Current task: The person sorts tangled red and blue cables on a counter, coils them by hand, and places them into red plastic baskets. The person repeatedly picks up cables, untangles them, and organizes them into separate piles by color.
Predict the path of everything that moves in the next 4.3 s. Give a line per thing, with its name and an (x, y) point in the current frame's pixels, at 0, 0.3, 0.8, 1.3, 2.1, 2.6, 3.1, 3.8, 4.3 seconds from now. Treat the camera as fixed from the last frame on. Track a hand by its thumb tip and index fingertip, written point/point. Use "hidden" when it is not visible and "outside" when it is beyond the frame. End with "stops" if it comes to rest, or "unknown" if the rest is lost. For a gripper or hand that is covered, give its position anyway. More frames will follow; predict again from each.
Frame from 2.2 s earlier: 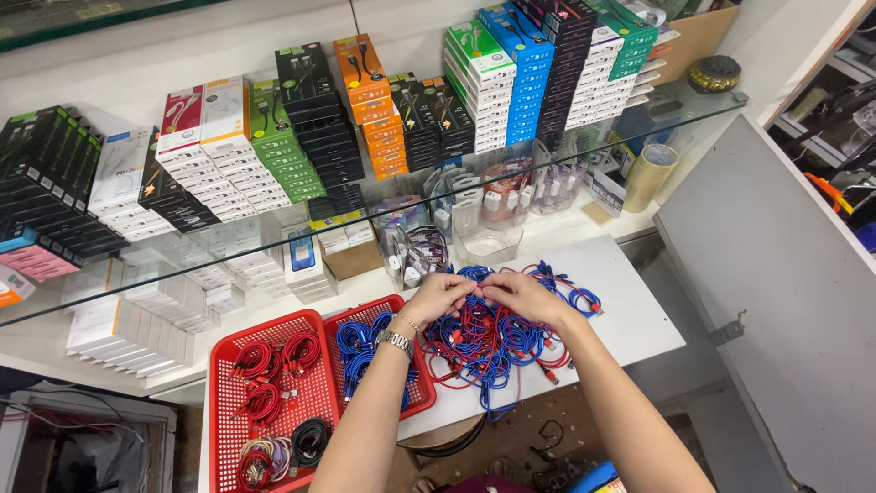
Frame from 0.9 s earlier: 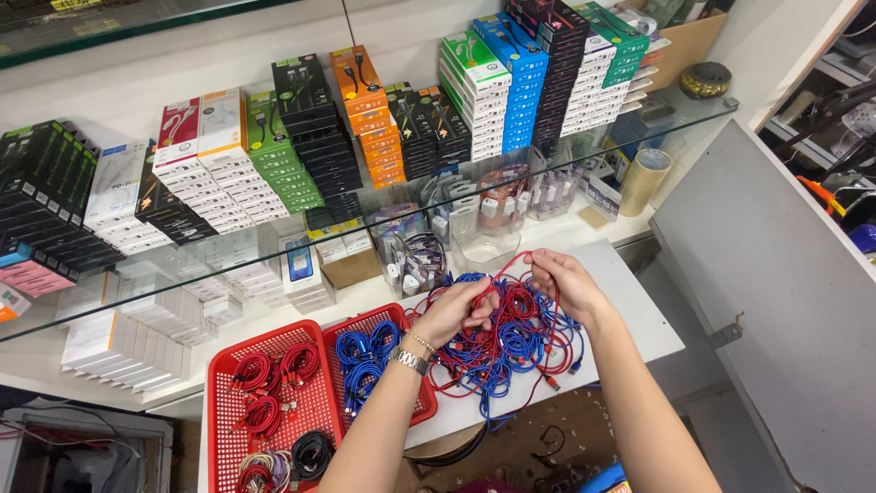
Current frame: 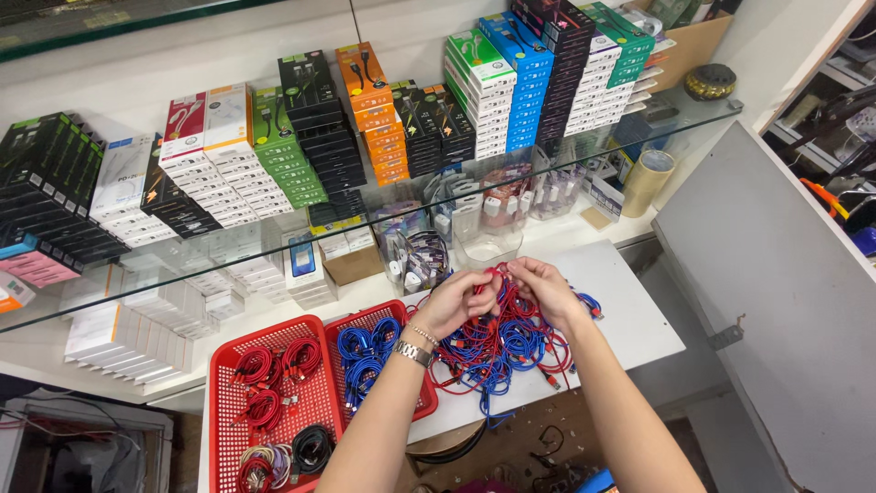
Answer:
red braided cable: (490, 281) (462, 253) (474, 280) (441, 289) (417, 301) (401, 306) (376, 294) (416, 307) (428, 308)
left hand: (485, 270)/(493, 290) (472, 253)/(475, 258) (468, 268)/(475, 287) (448, 281)/(436, 302) (427, 294)/(423, 313) (395, 281)/(411, 286) (385, 283)/(389, 281) (416, 306)/(425, 314) (429, 319)/(425, 300)
right hand: (512, 265)/(506, 273) (470, 307)/(468, 322) (489, 273)/(484, 283) (488, 298)/(479, 306) (443, 324)/(441, 333) (431, 325)/(425, 323) (417, 330)/(406, 327) (420, 316)/(420, 280) (429, 307)/(428, 300)

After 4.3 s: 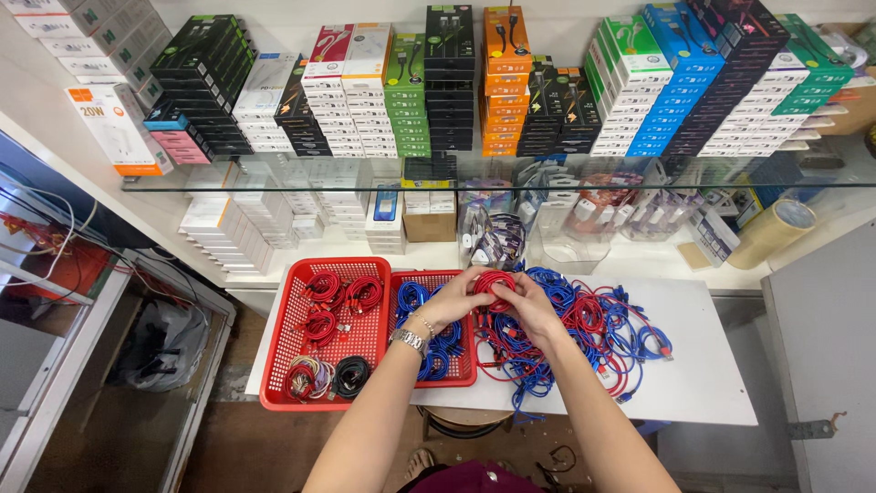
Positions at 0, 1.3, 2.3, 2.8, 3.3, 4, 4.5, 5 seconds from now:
red braided cable: (494, 286) (319, 309) (315, 320) stops
blue braided cable: hidden hidden hidden (535, 296) (539, 272) (563, 269) (516, 254) (538, 282)
left hand: (495, 296)/(495, 278) (302, 318)/(297, 313) (408, 284)/(407, 271) (484, 303)/(485, 297) (526, 267)/(527, 263) (554, 267)/(555, 266) (496, 254)/(497, 251) (533, 280)/(531, 273)
right hand: (496, 285)/(497, 279) (338, 311)/(338, 307) (421, 280)/(424, 276) (525, 322)/(520, 308) (546, 281)/(548, 264) (591, 267)/(593, 255) (599, 263)/(588, 269) (559, 281)/(553, 279)

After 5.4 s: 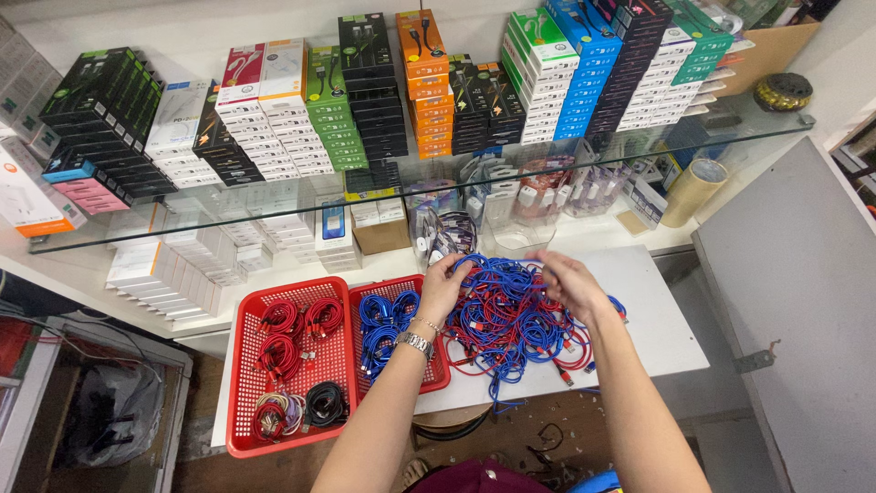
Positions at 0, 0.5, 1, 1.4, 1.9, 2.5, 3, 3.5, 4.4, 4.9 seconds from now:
blue braided cable: (475, 270) (479, 265) (463, 256) (507, 273) (460, 242) (514, 266) (461, 264) (470, 245) (506, 243) (508, 243)
left hand: (470, 263)/(475, 263) (471, 263)/(477, 262) (445, 251)/(448, 249) (490, 270)/(494, 285) (426, 230)/(441, 240) (503, 263)/(516, 269) (431, 257)/(436, 274) (432, 253)/(447, 256) (414, 283)/(422, 286) (504, 337)/(508, 337)
right hand: (546, 255)/(533, 260) (574, 256)/(561, 253) (546, 273)/(532, 285) (594, 251)/(582, 262) (618, 307)/(614, 312) (560, 270)/(551, 271) (545, 268)/(538, 274) (462, 288)/(464, 284) (571, 212)/(559, 215) (536, 214)/(519, 224)

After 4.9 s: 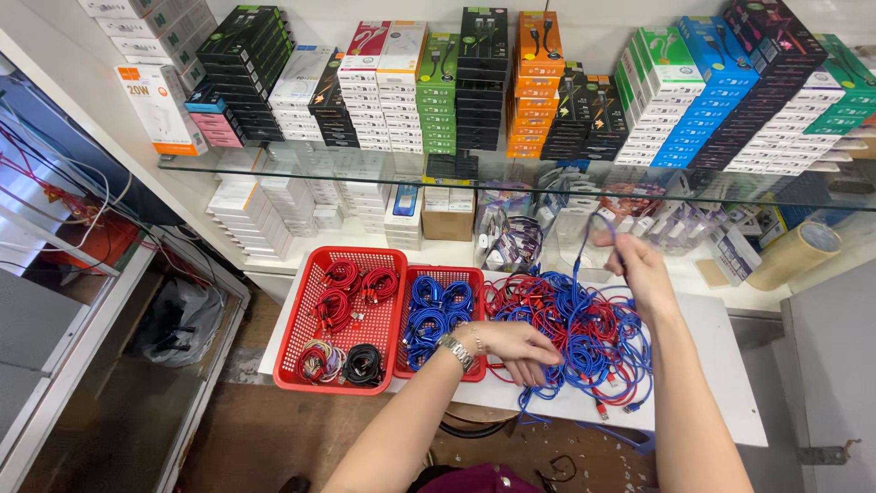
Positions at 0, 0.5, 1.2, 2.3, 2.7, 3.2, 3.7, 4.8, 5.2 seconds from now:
blue braided cable: (580, 257) (560, 278) (562, 285) (485, 266) (520, 282) (489, 264) (496, 269) (474, 251) (468, 290)
left hand: (552, 348)/(555, 350) (517, 274)/(520, 283) (552, 279)/(551, 290) (497, 251)/(503, 260) (510, 279)/(520, 297) (497, 264)/(496, 274) (491, 242)/(507, 249) (496, 274)/(484, 260) (470, 289)/(456, 301)
right hand: (618, 235)/(597, 241) (635, 296)/(618, 311) (576, 289)/(563, 291) (488, 325)/(480, 341) (553, 264)/(545, 268) (508, 299)/(500, 311) (509, 303)/(495, 308) (509, 307)/(503, 315) (569, 281)/(555, 300)

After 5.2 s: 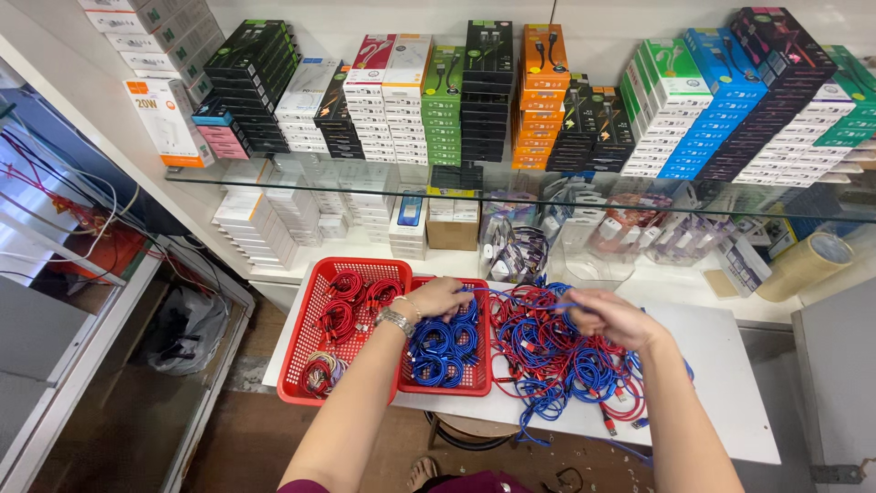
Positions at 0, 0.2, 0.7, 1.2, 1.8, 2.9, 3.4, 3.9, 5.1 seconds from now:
blue braided cable: (471, 299) (480, 301) (469, 247) (495, 265) (498, 264) (492, 291) (456, 320) (447, 348) (472, 361)
left hand: (473, 298)/(459, 309) (475, 288)/(471, 306) (485, 250)/(480, 260) (491, 247)/(501, 258) (498, 262)/(503, 269) (487, 300)/(494, 289) (464, 325)/(452, 312) (443, 362)/(445, 352) (558, 313)/(546, 297)
right hand: (571, 290)/(557, 309) (599, 269)/(588, 274) (496, 316)/(492, 329) (510, 303)/(509, 299) (505, 284)/(511, 271) (498, 295)/(496, 290) (470, 327)/(467, 313) (464, 352)/(458, 337) (581, 288)/(583, 279)

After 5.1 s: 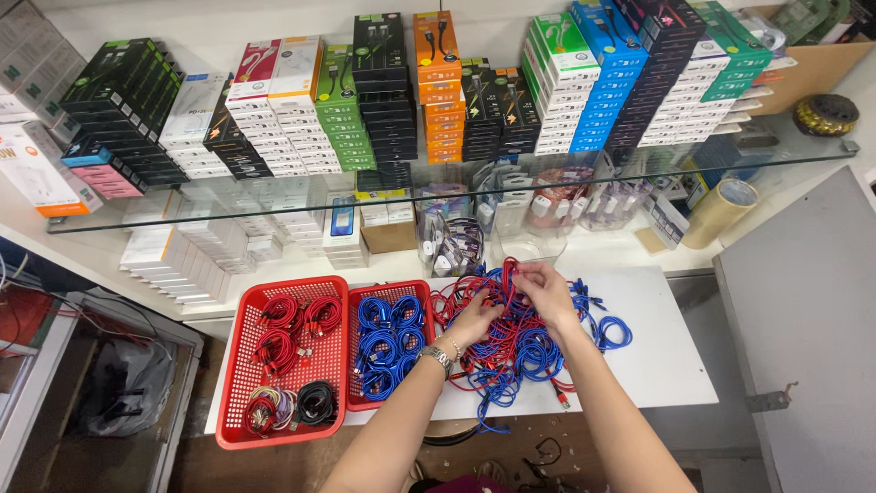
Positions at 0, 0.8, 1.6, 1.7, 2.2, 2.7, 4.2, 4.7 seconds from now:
red braided cable: (508, 282) (463, 273) (485, 279) (500, 269) (480, 288) (477, 290) (413, 262) (467, 284)
left hand: (501, 306)/(489, 291) (452, 273)/(461, 278) (453, 281)/(463, 296) (465, 274)/(477, 283) (464, 287)/(470, 279) (456, 282)/(458, 279) (416, 268)/(416, 269) (451, 280)/(465, 287)
right hand: (517, 279)/(519, 268) (498, 290)/(503, 286) (506, 271)/(503, 272) (481, 291)/(479, 284) (499, 271)/(496, 282) (492, 276)/(488, 286) (567, 292)/(570, 301) (493, 272)/(484, 279)

